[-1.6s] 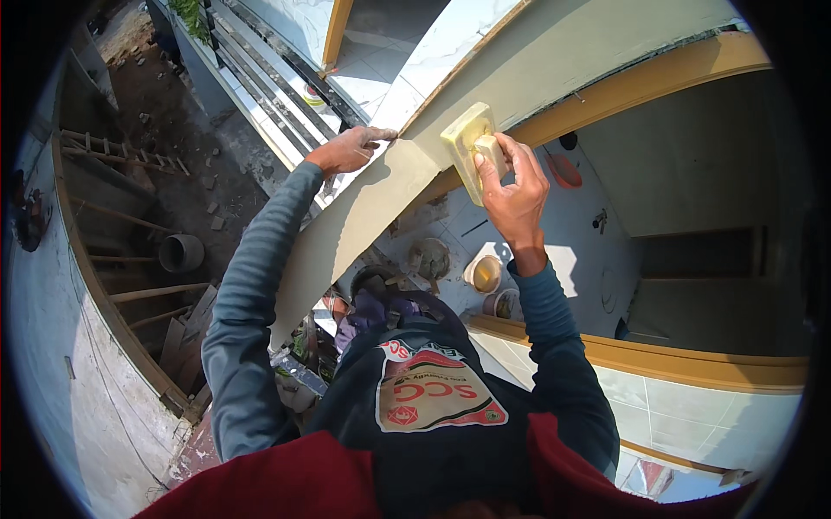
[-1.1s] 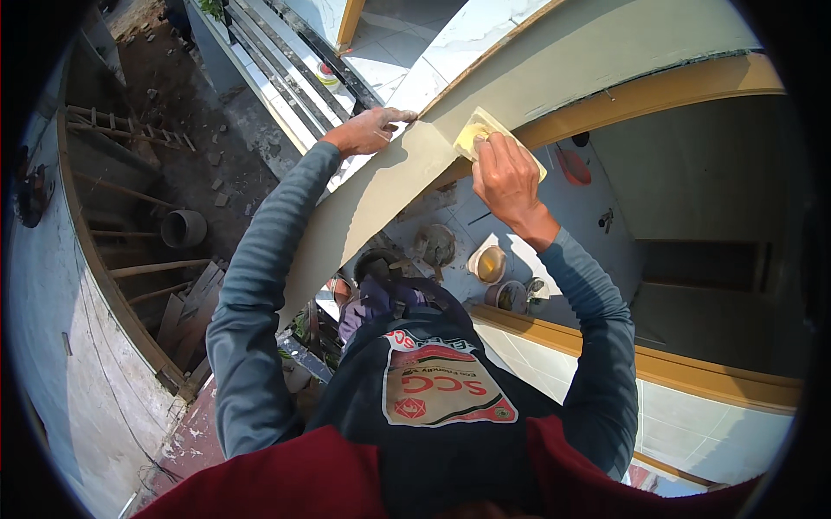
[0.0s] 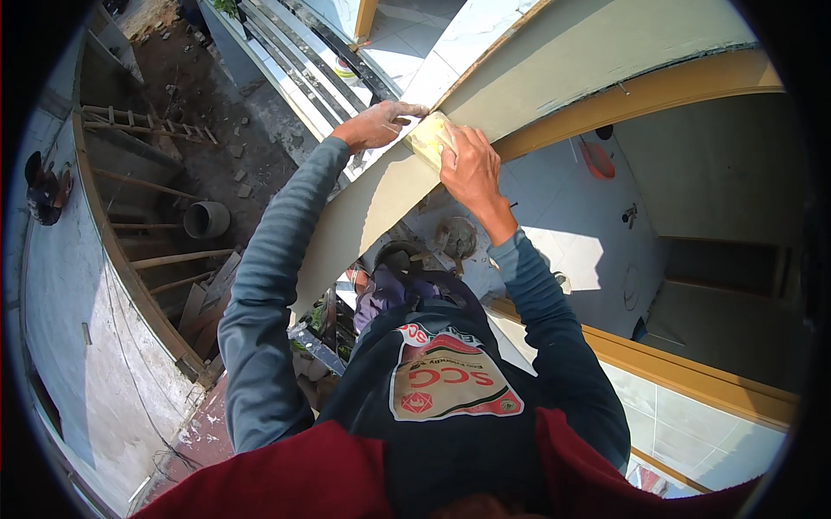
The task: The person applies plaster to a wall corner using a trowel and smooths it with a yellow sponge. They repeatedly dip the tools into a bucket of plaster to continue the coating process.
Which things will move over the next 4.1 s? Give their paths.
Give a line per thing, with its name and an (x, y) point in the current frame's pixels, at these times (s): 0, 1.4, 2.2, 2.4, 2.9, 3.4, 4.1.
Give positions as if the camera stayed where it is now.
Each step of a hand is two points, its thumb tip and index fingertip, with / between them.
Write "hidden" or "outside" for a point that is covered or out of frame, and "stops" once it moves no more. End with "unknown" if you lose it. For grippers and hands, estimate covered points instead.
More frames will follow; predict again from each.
yellow sponge float: (432, 140) (461, 165) (434, 138) (425, 145) (434, 137) (452, 226) (466, 261)
left hand: (406, 130)/(429, 111) (386, 131)/(425, 110) (388, 132)/(432, 112) (386, 131)/(430, 110) (386, 132)/(427, 110) (376, 128)/(397, 105) (468, 270)/(463, 261)
right hand: (446, 147)/(450, 124) (476, 159)/(476, 138) (451, 147)/(446, 125) (444, 153)/(433, 131) (453, 148)/(448, 123) (469, 233)/(470, 206) (475, 276)/(470, 263)

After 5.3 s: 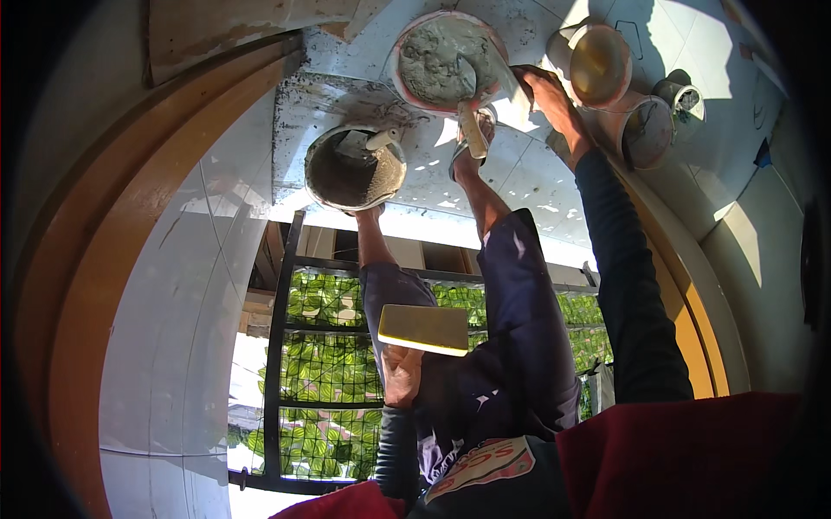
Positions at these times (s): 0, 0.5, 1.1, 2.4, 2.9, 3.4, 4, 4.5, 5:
yellow sponge float: (423, 330) (431, 339) (415, 353) outside outside outside outside outside outside
flat wooden plastering trowel: (512, 86) (433, 99) (508, 130) (566, 435) (509, 439) (473, 454) (394, 488) outside outside
left hand: (419, 346)/(416, 330) (427, 351)/(426, 335) (410, 372)/(408, 354) outside outside outside outside outside outside
right hand: (519, 75)/(509, 78) (443, 97)/(433, 96) (517, 130)/(496, 116) (608, 467)/(575, 465) (576, 478)/(526, 472) (558, 479)/(504, 468) outside unknown

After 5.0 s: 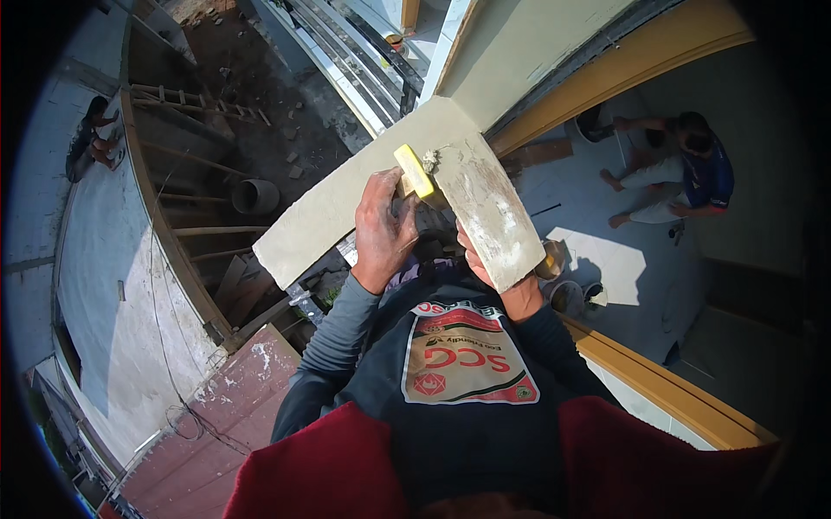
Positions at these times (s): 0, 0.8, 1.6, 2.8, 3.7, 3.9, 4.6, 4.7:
yellow sponge float: (413, 173) (355, 199) (305, 199) (302, 202) (275, 225) (287, 238) (302, 242) (302, 242)
flat wooden plastering trowel: (487, 211) (462, 131) (459, 152) (456, 139) (430, 170) (456, 136) (447, 131) (450, 129)
left hand: (408, 199)/(402, 171) (347, 215)/(342, 211) (300, 216)/(291, 196) (293, 222)/(285, 203) (266, 227)/(259, 212) (288, 246)/(271, 231) (421, 84)/(448, 78) (421, 86)/(446, 81)
right hand: (506, 204)/(471, 194) (477, 147)/(475, 128) (471, 177)/(471, 156) (474, 163)/(471, 142) (454, 191)/(449, 171) (471, 162)/(470, 142) (466, 155)/(464, 136) (468, 153)/(466, 135)

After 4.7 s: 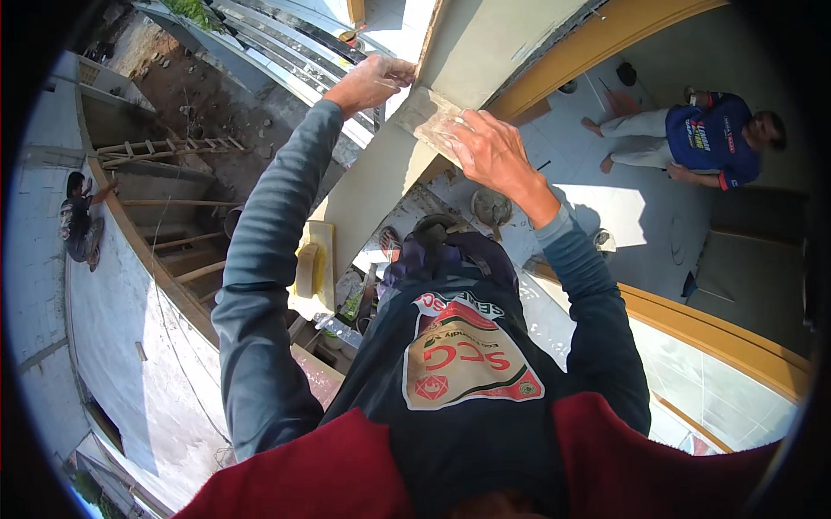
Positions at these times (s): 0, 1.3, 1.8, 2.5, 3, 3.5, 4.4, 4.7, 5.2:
flat wooden plastering trowel: (434, 123) (444, 129) (432, 122) (431, 124) (454, 141) (430, 123) (425, 125) (438, 126) (432, 124)
left hand: (393, 84)/(416, 73) (407, 94)/(407, 82) (391, 89)/(409, 78) (395, 90)/(406, 79) (395, 90)/(408, 79) (399, 92)/(410, 80) (390, 89)/(412, 80) (384, 91)/(410, 77) (396, 93)/(413, 80)
right hand: (458, 143)/(451, 125) (470, 150)/(461, 134) (461, 142)/(450, 125) (450, 139)/(441, 123) (481, 160)/(472, 142) (452, 141)/(443, 123) (452, 144)/(441, 129) (462, 143)/(452, 127) (459, 144)/(449, 127)

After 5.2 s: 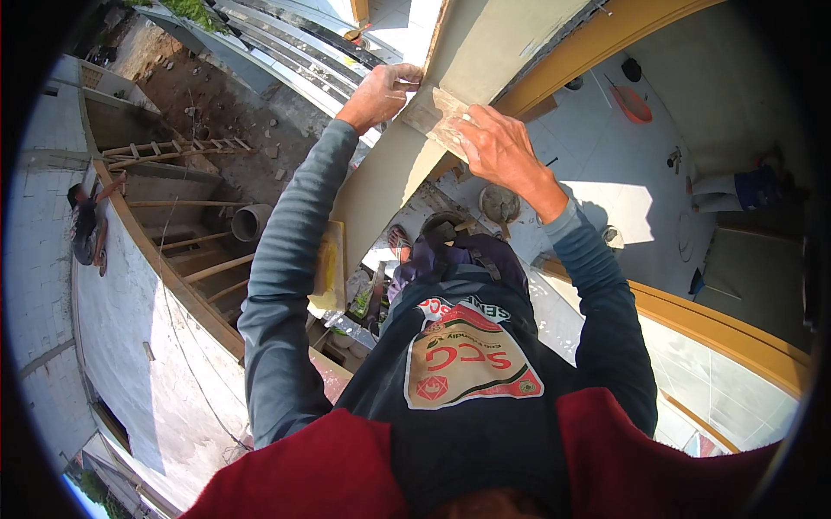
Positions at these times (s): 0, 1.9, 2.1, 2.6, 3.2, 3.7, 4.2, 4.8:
flat wooden plastering trowel: (440, 121) (470, 136) (494, 134) (497, 154) (485, 106) (484, 103) (484, 99) (484, 107)
left hand: (403, 89)/(421, 77) (399, 96)/(428, 77) (413, 93)/(433, 78) (419, 90)/(435, 77) (419, 93)/(436, 74) (420, 94)/(437, 74) (427, 101)/(436, 76) (417, 93)/(437, 74)
right hand: (467, 140)/(457, 123) (481, 133)/(477, 112) (510, 142)/(490, 123) (525, 172)/(496, 130) (481, 106)/(479, 99) (480, 104)/(477, 99) (482, 99)/(476, 95) (481, 108)/(478, 100)

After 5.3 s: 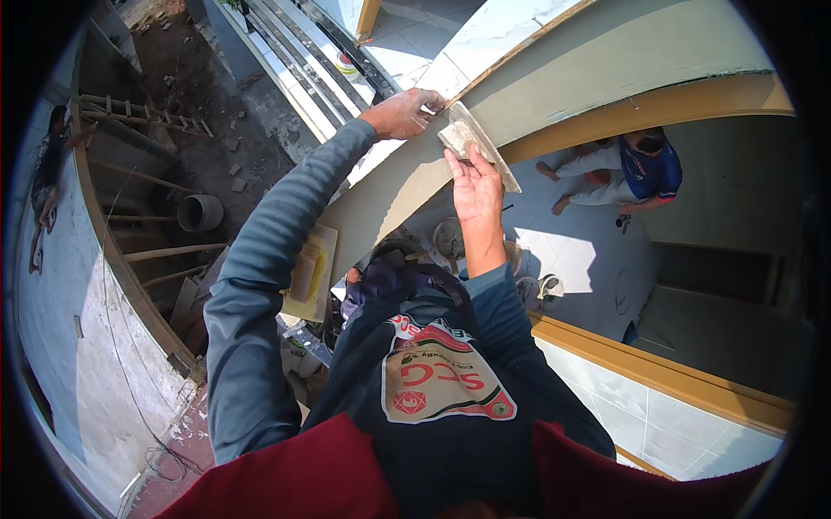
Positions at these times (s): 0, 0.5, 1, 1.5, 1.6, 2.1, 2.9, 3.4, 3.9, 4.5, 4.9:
flat wooden plastering trowel: (479, 145) (533, 156) (457, 154) (446, 150) (442, 149) (482, 187) (453, 159) (460, 169) (446, 192) (466, 172) (452, 160)
left hand: (420, 122)/(442, 107) (410, 117)/(438, 110) (409, 118)/(440, 109) (402, 122)/(436, 109) stops
right hand: (475, 145)/(471, 139) (544, 170)/(542, 149) (474, 179)/(469, 156) (464, 174)/(459, 151) (462, 173)/(460, 152) (500, 214)/(495, 190) (470, 182)/(460, 164) (481, 194)/(470, 171) (471, 197)/(457, 173) (487, 188)/(472, 164) (473, 178)/(461, 154)

